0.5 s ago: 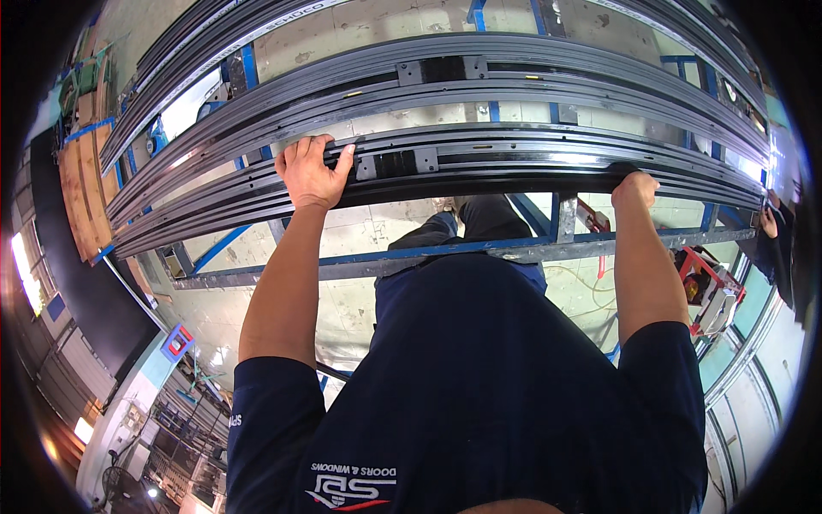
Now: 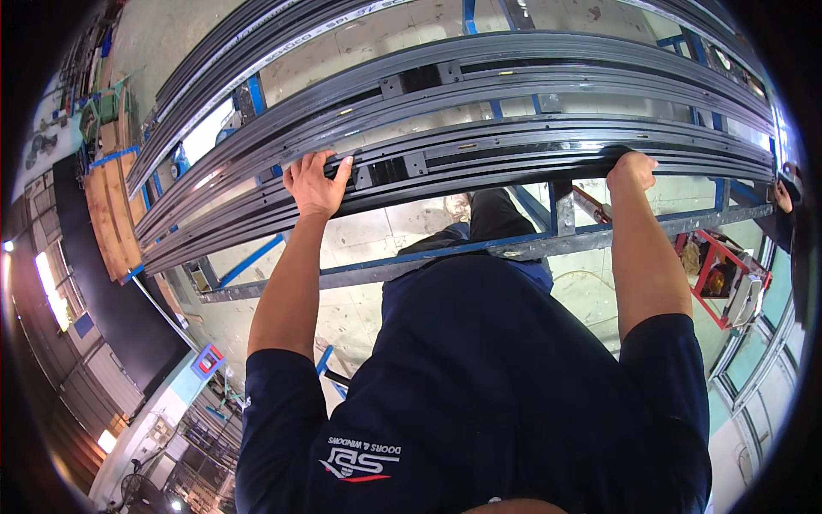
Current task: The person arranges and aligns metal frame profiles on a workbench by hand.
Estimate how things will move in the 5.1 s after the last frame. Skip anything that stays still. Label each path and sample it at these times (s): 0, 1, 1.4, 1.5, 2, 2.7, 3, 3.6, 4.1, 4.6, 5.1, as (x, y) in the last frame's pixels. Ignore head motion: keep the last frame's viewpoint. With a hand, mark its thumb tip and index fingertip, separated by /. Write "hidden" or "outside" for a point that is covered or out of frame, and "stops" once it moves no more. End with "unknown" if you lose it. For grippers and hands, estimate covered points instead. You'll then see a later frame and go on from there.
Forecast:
long dark grey metal frame profile: (475, 152) (571, 136) (581, 137) (580, 136) (576, 131) (574, 130) (574, 131) (573, 130) (573, 130) (577, 131) (579, 130)
left hand: (351, 161)/(333, 151) (367, 146)/(355, 132) (369, 148)/(358, 143) (369, 148)/(359, 143) (367, 149)/(359, 140) (363, 148)/(354, 137) (363, 149)/(354, 137) (363, 147)/(356, 137) (362, 148)/(354, 137) (368, 149)/(356, 138) (371, 151)/(360, 141)
right hand: (655, 165)/(641, 174) (642, 154)/(632, 165) stops

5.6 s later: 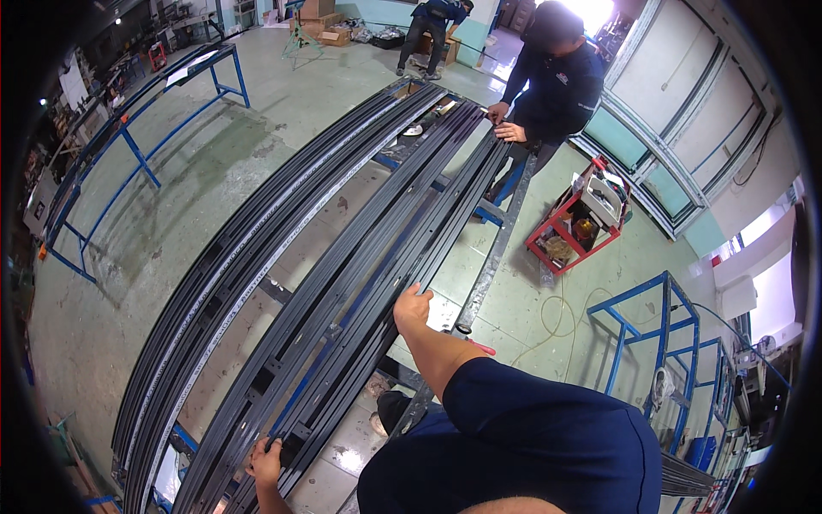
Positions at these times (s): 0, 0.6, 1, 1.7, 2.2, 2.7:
long dark grey metal frame profile: (371, 320) (371, 321) (371, 322) (371, 322) (367, 322) (356, 333)

